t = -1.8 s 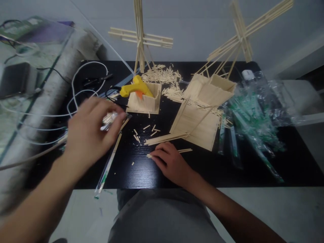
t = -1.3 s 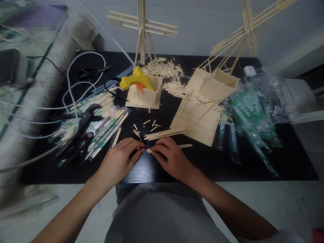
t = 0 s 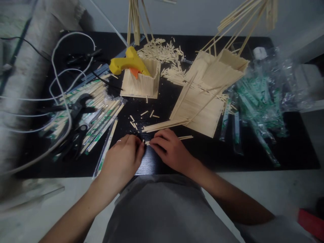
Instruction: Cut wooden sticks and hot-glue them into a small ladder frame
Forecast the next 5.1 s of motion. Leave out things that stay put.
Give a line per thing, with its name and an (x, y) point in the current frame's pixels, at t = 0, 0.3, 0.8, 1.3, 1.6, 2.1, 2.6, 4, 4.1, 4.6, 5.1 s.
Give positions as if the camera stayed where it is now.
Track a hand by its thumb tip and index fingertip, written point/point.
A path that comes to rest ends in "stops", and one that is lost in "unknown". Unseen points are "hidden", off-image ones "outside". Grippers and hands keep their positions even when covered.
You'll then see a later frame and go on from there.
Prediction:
left hand: (142, 143)/(138, 147) (138, 146)/(139, 143) (142, 149)/(145, 140) (145, 148)/(144, 143) (146, 148)/(144, 144) (146, 148)/(143, 145) (143, 148)/(141, 140) (146, 148)/(144, 145) (146, 147)/(144, 145) (147, 147)/(144, 146) (138, 146)/(139, 137)

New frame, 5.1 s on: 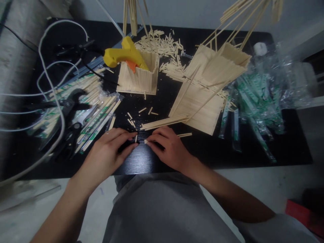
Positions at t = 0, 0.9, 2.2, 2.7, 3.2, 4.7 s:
yellow hot glue gun: (127, 55) (127, 55) (127, 55) (127, 55) (127, 55) outside
left hand: (136, 144)/(137, 135) (144, 143)/(146, 143) (126, 112)/(126, 109) (145, 141)/(145, 144) (144, 141)/(146, 145) (68, 44)/(48, 8)
right hand: (148, 141)/(146, 143) (151, 141)/(148, 143) (158, 140)/(154, 142) (157, 140)/(155, 143) (152, 142)/(150, 143) (152, 141)/(150, 143)

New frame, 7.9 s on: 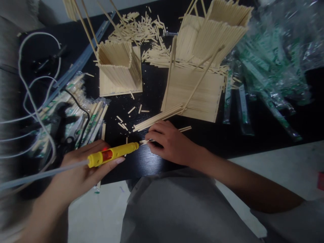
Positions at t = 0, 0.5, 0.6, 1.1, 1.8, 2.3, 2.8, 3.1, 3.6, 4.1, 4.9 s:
yellow hot glue gun: (113, 153) (115, 153) (116, 153) (120, 152) (120, 152) (123, 151) (113, 151) (116, 151) (121, 151) (121, 150) (103, 150)
left hand: (116, 159)/(110, 161) (119, 158)/(112, 161) (119, 158)/(112, 161) (124, 157)/(112, 163) (124, 159)/(115, 162) (127, 158)/(118, 160) (116, 159)/(109, 160) (120, 158)/(111, 160) (125, 157)/(115, 159) (123, 157)/(115, 158) (107, 159)/(104, 156)

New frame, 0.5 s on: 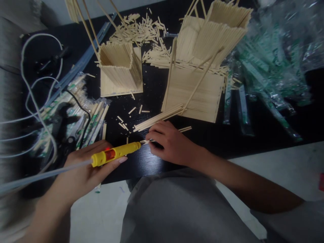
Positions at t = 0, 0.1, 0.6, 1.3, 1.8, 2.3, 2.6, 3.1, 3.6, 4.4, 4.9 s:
yellow hot glue gun: (116, 153) (116, 153) (120, 152) (120, 152) (124, 151) (114, 151) (117, 151) (122, 150) (121, 150) (104, 150) (39, 79)
left hand: (120, 158)/(113, 161) (120, 158)/(113, 161) (125, 157)/(113, 162) (124, 159)/(115, 161) (127, 158)/(118, 159) (117, 159)/(110, 160) (120, 158)/(112, 160) (126, 157)/(116, 159) (123, 157)/(116, 158) (108, 159)/(105, 156) (65, 96)/(72, 112)

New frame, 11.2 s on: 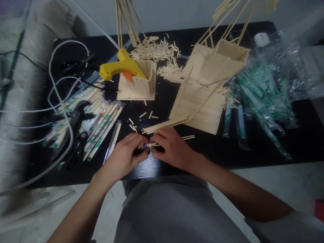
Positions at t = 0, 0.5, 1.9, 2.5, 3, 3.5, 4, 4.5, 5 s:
right hand: (153, 146)/(152, 147) (153, 146)/(151, 147) (152, 146)/(151, 147) (152, 146)/(151, 147) (152, 146)/(151, 146) (152, 146)/(151, 147) (153, 146)/(152, 147) (158, 145)/(158, 146) (169, 142)/(168, 144)

